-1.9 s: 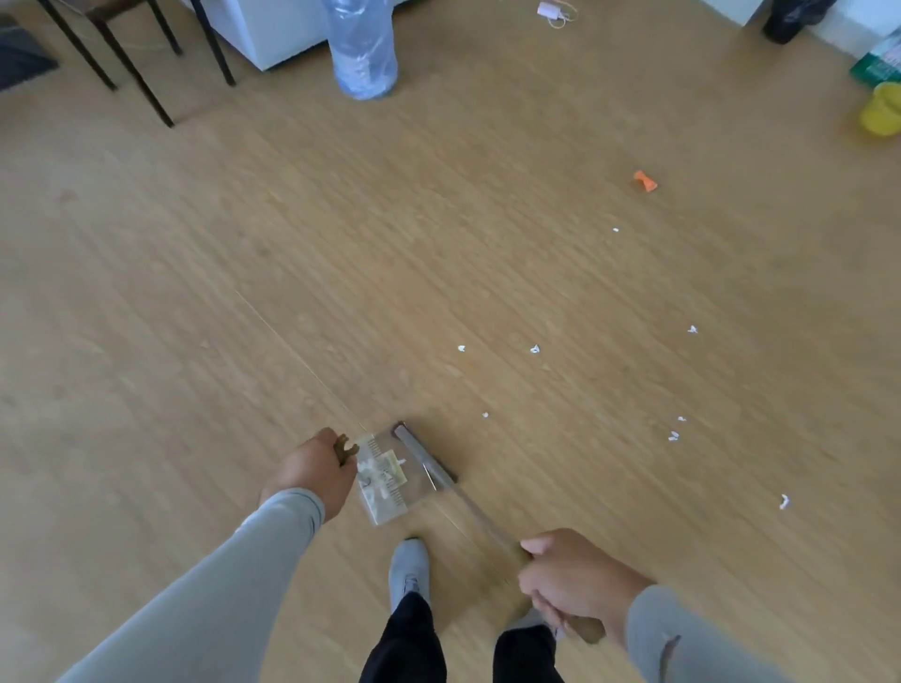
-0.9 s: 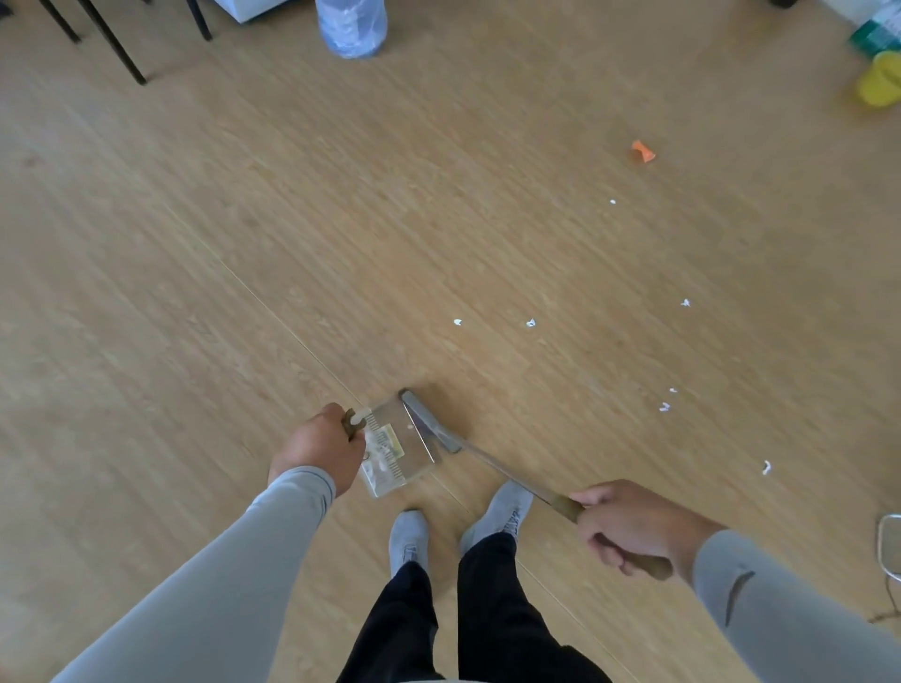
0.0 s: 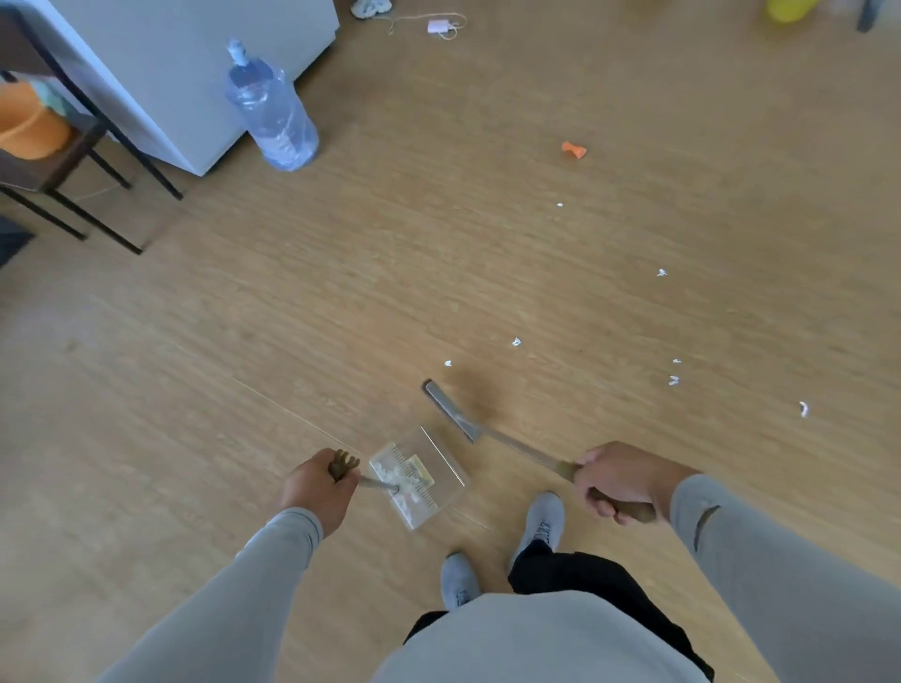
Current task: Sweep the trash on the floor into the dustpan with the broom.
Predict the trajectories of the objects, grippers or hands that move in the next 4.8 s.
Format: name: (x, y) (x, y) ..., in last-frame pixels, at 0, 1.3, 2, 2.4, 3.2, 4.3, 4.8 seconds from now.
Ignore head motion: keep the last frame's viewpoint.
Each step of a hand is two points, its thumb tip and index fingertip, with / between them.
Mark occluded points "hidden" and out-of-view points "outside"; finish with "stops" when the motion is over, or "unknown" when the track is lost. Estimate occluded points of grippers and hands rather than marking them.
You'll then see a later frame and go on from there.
long-handled broom: (518, 445) (465, 303) (435, 334) (455, 323) (462, 311) (412, 353) (353, 474)
clear long-handled dustpan: (412, 479) (356, 316) (368, 325) (370, 325) (298, 358) (239, 485) (220, 525)
left hand: (352, 468)/(344, 477) (318, 309)/(310, 316) (337, 321)/(329, 323) (342, 322)/(332, 327) (248, 363)/(244, 369) (130, 549)/(118, 556) (121, 575)/(114, 578)
right hand: (587, 498)/(575, 496) (510, 338)/(501, 343) (475, 352)/(470, 346) (489, 367)/(479, 370) (514, 343)/(505, 345) (448, 365)/(439, 358) (410, 503)/(404, 484)

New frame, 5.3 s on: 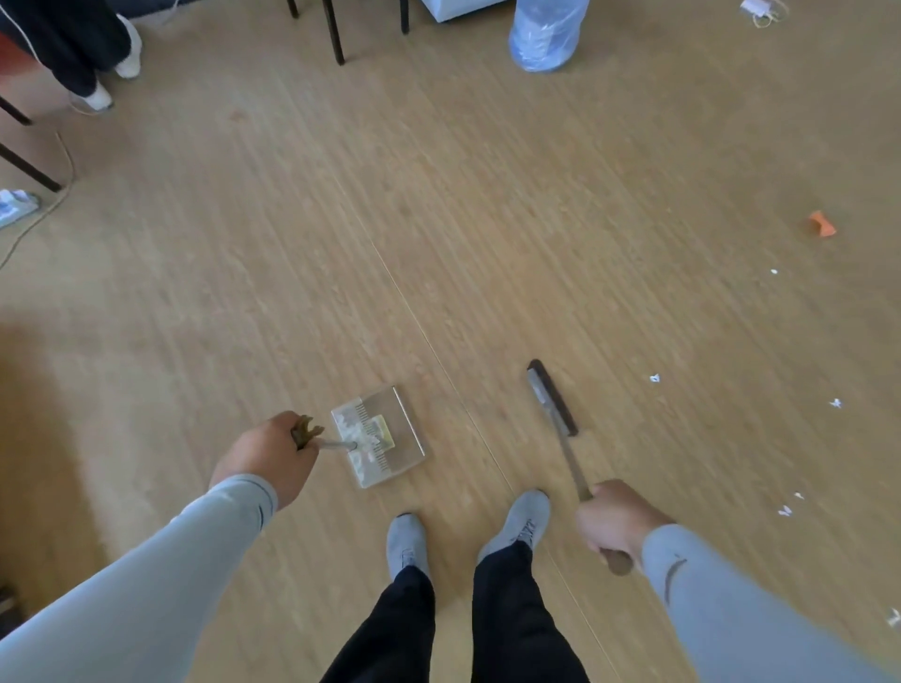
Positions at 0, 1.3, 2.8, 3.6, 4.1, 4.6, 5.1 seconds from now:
long-handled broom: (572, 462) (469, 512) (484, 400) (445, 356) (424, 449) (564, 417) (518, 499)
clear long-handled dustpan: (374, 438) (348, 455) (311, 441) (300, 426) (293, 439) (368, 430) (390, 432)
left hand: (311, 435)/(303, 437) (305, 440)/(297, 449) (250, 441)/(245, 444) (247, 420)/(240, 429) (243, 429)/(238, 433) (319, 439)/(312, 443) (340, 416)/(331, 416)
right hand: (598, 537)/(586, 532) (602, 627)/(557, 560) (518, 457)/(512, 434) (476, 406)/(475, 378) (552, 511)/(523, 465) (602, 497)/(578, 466) (654, 620)/(611, 558)

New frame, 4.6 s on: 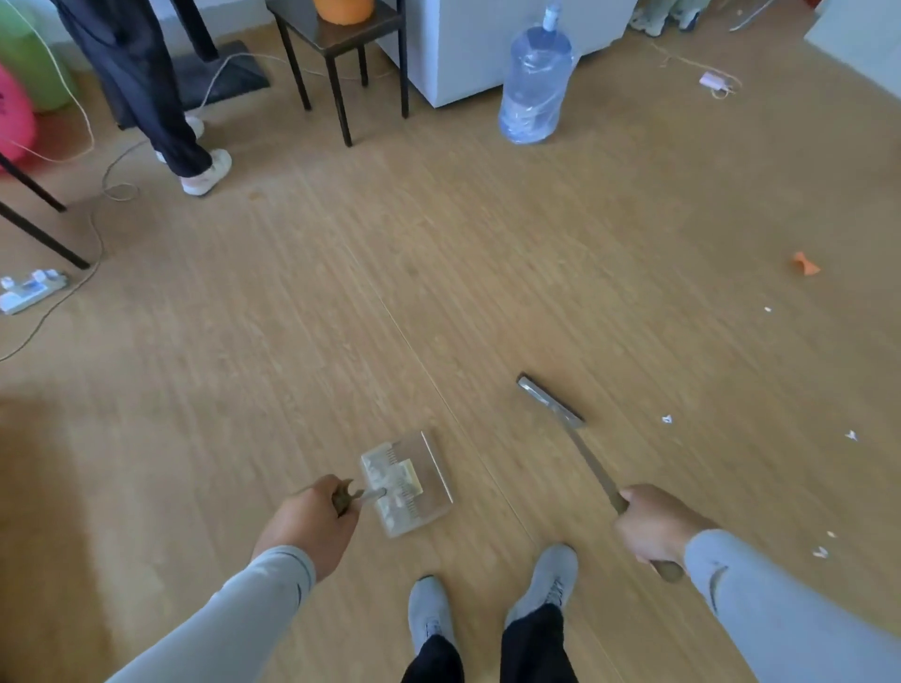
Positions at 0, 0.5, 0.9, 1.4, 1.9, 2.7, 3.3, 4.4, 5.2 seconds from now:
long-handled broom: (591, 462) (557, 548) (585, 544) (606, 557) (767, 564) (773, 426) (639, 284) (511, 227) (449, 174)
clear long-handled dustpan: (403, 484) (424, 486) (427, 491) (445, 519) (535, 470) (583, 348) (465, 257) (381, 240) (349, 232)
left hand: (357, 496)/(349, 500) (375, 472)/(366, 472) (374, 474)/(364, 472) (395, 495)/(383, 478) (460, 428)/(449, 421) (491, 272)/(475, 263) (410, 227)/(403, 225) (323, 224)/(317, 225) (311, 226)/(306, 230)
right hand: (640, 543)/(611, 512) (713, 671)/(658, 607) (638, 641)/(618, 598) outside/(691, 632) outside (821, 507)/(814, 507) (659, 322)/(649, 322) (528, 251)/(525, 258) (474, 189)/(470, 196)

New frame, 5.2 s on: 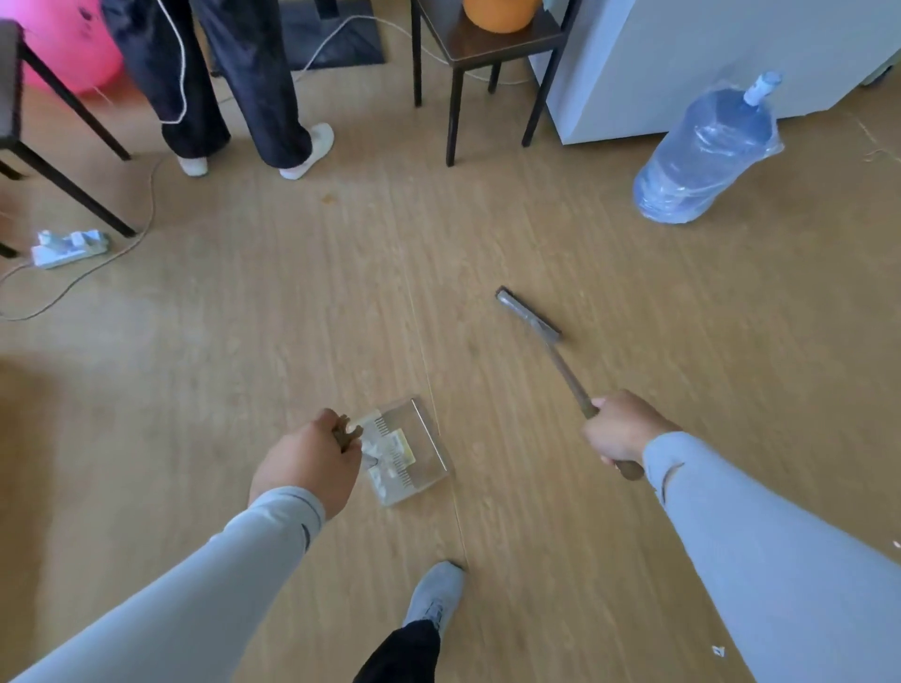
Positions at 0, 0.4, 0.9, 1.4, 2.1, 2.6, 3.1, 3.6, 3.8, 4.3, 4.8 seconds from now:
long-handled broom: (569, 377) (517, 512) (643, 680) outside outside outside outside outside outside outside outside
clear long-handled dustpan: (398, 452) (397, 459) (397, 502) outside outside outside outside outside outside outside outside
left hand: (347, 434)/(339, 433) (345, 427)/(335, 425) (337, 463)/(321, 457) outside outside outside outside outside outside outside outside
right hand: (600, 435)/(586, 414) (580, 609)/(553, 545) outside outside outside outside outside outside outside outside outside

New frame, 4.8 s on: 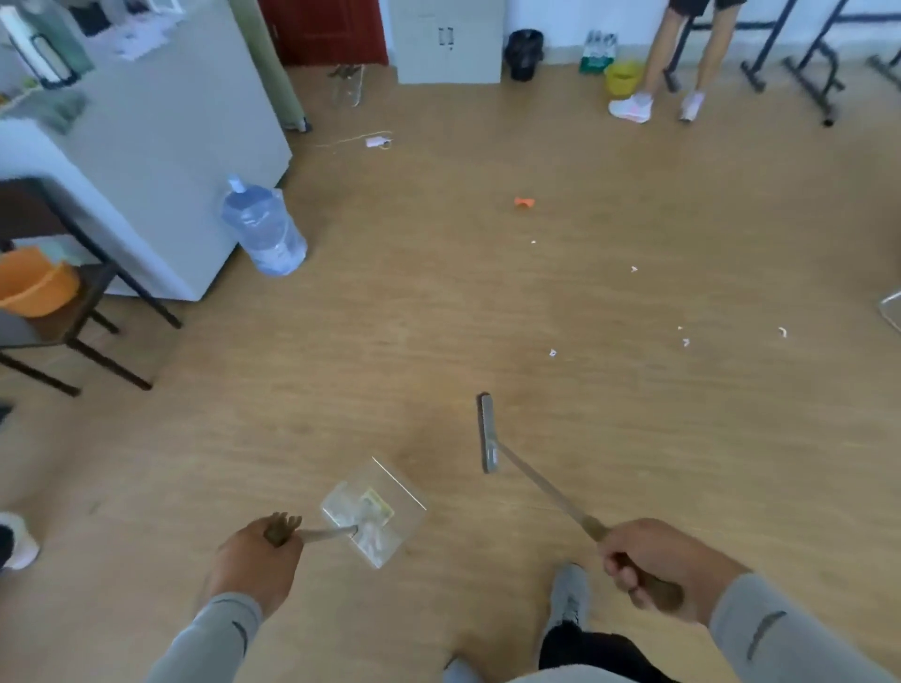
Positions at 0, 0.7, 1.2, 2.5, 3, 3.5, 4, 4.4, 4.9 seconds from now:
long-handled broom: (546, 487) (682, 368) (651, 301) (637, 241) (620, 244) (628, 241) (760, 215) (797, 220) (817, 208)
clear long-handled dustpan: (370, 514) (546, 341) (529, 279) (557, 248) (549, 251) (556, 246) (647, 202) (684, 188) (722, 191)
left hand: (294, 530)/(279, 515) (470, 319)/(454, 319) (486, 253)/(478, 258) (540, 236)/(533, 238) (530, 240)/(524, 244) (532, 233)/(527, 237) (615, 176)/(605, 181) (654, 164)/(642, 169) (698, 179)/(692, 181)
right hand: (612, 566)/(614, 567) (716, 420)/(714, 424) (677, 335)/(672, 342) (654, 257)/(649, 264) (667, 253)/(658, 258) (681, 251)/(669, 256) (777, 241)/(768, 242) (814, 243)/(804, 246) (839, 223)/(828, 228)

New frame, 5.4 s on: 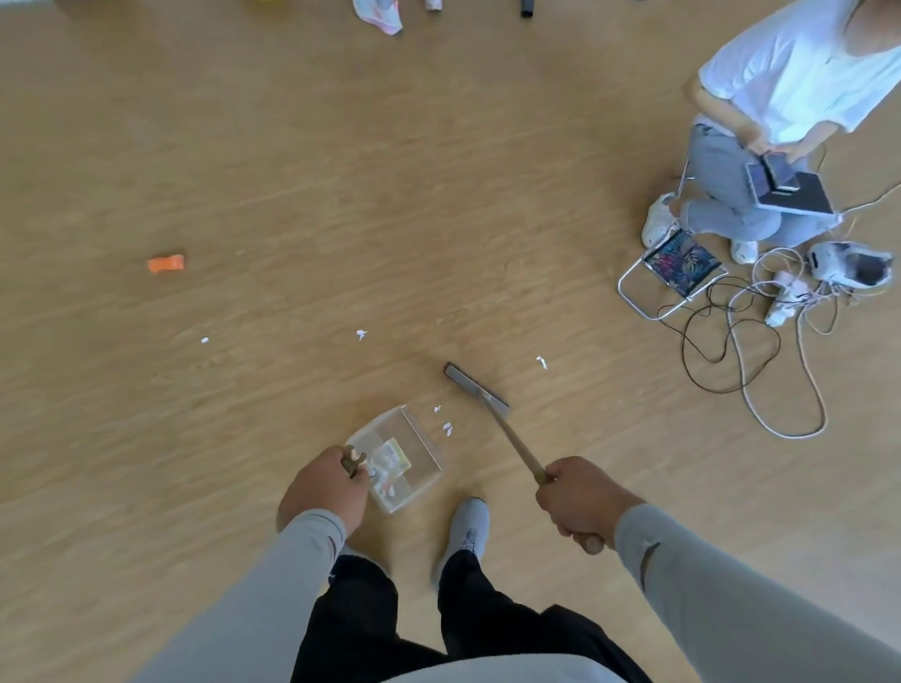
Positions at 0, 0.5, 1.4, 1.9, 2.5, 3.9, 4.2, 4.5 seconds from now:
long-handled broom: (518, 446) (523, 453) (537, 450) (566, 401) (598, 403) (505, 392) (460, 330) (389, 274)
clear long-handled dustpan: (391, 460) (394, 455) (394, 448) (400, 448) (439, 411) (389, 416) (342, 405) (269, 356)
left hand: (357, 463)/(353, 474) (354, 457)/(345, 455) (356, 450)/(347, 450) (357, 451)/(348, 457) (399, 404)/(387, 401) (378, 419)/(371, 421) (306, 406)/(303, 414) (220, 364)/(223, 372)
right hand: (556, 499)/(546, 497) (613, 496)/(595, 474) (606, 490)/(585, 465) (633, 449)/(620, 433) (626, 452)/(619, 458) (571, 447)/(551, 432) (520, 375)/(518, 382) (448, 305)/(440, 311)

